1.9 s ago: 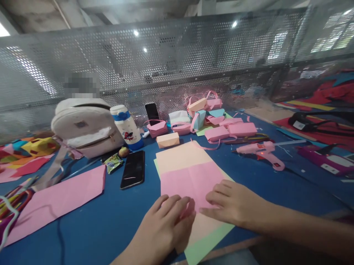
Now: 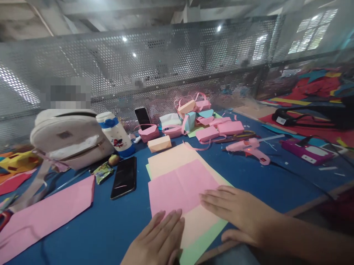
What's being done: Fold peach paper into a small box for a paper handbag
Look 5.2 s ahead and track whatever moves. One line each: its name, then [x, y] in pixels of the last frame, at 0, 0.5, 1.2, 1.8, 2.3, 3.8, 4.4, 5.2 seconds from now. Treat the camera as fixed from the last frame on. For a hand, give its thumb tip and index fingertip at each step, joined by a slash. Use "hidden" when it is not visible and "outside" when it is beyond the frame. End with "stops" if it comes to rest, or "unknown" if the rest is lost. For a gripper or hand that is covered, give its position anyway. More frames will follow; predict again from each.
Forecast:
pink paper sheet: [183, 188] [184, 192] [214, 218] [223, 212] [211, 210] [208, 213] [207, 212] [211, 211]
right hand: [220, 241]/[199, 206] [235, 198]/[222, 192] [227, 165]/[234, 174] [175, 166]/[175, 170] [177, 176]/[181, 180] [180, 175]/[183, 177] [180, 172]/[184, 175] [179, 169]/[184, 172]

